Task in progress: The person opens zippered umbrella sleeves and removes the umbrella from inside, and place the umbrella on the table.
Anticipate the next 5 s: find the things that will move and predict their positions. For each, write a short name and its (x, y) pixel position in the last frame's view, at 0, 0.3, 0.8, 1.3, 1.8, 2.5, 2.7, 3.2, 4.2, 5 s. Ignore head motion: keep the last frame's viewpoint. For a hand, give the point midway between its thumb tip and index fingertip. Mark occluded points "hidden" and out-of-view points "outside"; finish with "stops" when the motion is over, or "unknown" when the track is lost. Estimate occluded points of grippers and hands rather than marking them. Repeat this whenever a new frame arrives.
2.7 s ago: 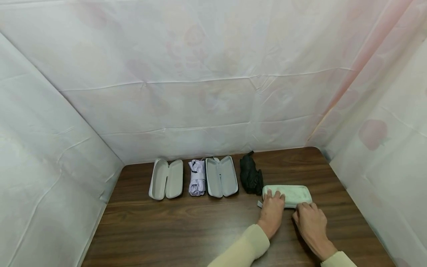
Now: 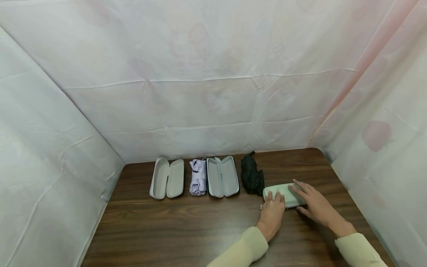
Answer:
mint green zippered umbrella case: (287, 195) (287, 195) (286, 196) (287, 198) (288, 200) (290, 201) (290, 201) stops
left hand: (281, 204) (282, 205) (282, 205) (283, 206) (284, 206) (283, 207) (283, 206) (283, 205) (292, 205) (293, 204)
right hand: (294, 200) (294, 199) (294, 200) (296, 203) (298, 206) (300, 208) (300, 209) (301, 210) (302, 214) (300, 218)

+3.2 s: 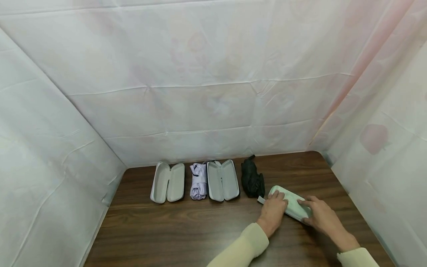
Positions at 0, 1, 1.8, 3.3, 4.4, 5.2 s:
left hand: (284, 208) (292, 208) (293, 207) (304, 219) (311, 222) (310, 219)
right hand: (301, 213) (302, 217) (301, 221) (313, 214) (311, 220) (311, 219)

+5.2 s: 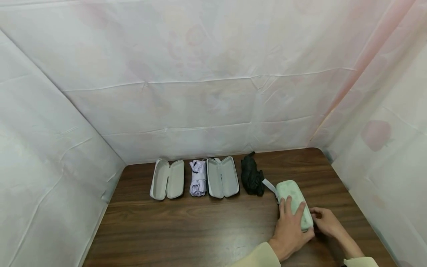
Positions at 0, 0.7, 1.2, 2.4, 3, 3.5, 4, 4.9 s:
mint green zippered umbrella case: (294, 204) (291, 204) (290, 206) (284, 209) stops
left hand: (310, 216) (300, 213) (294, 215) (268, 216) (265, 218) (266, 219) (268, 219) (270, 217)
right hand: (311, 216) (309, 217) (309, 217) (309, 217) (308, 209) (291, 212) (291, 210) (299, 204)

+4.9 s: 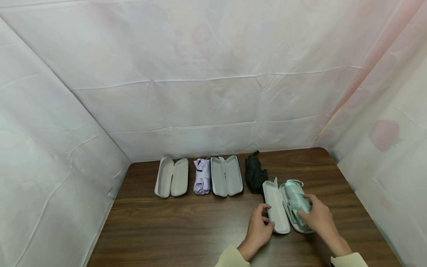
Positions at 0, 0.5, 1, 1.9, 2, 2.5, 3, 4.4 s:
mint green zippered umbrella case: (288, 207) (290, 203) (292, 198) (292, 191) (291, 191) (292, 187) (292, 183) (292, 177)
mint green folded umbrella: (299, 202) (306, 196) (312, 190) (324, 179) (324, 179) (324, 176) (321, 174) (319, 170)
left hand: (273, 217) (277, 213) (279, 208) (279, 201) (279, 200) (281, 195) (281, 191) (281, 185)
right hand: (303, 204) (311, 199) (318, 193) (330, 184) (330, 184) (330, 180) (326, 177) (321, 179)

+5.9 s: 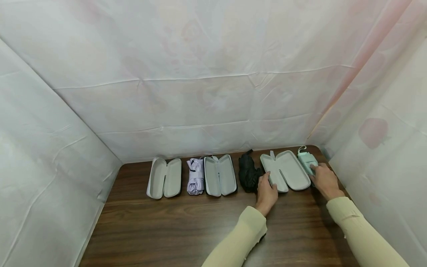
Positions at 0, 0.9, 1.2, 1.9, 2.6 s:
left hand: (273, 179) (269, 182) (266, 181) (242, 181) (217, 183)

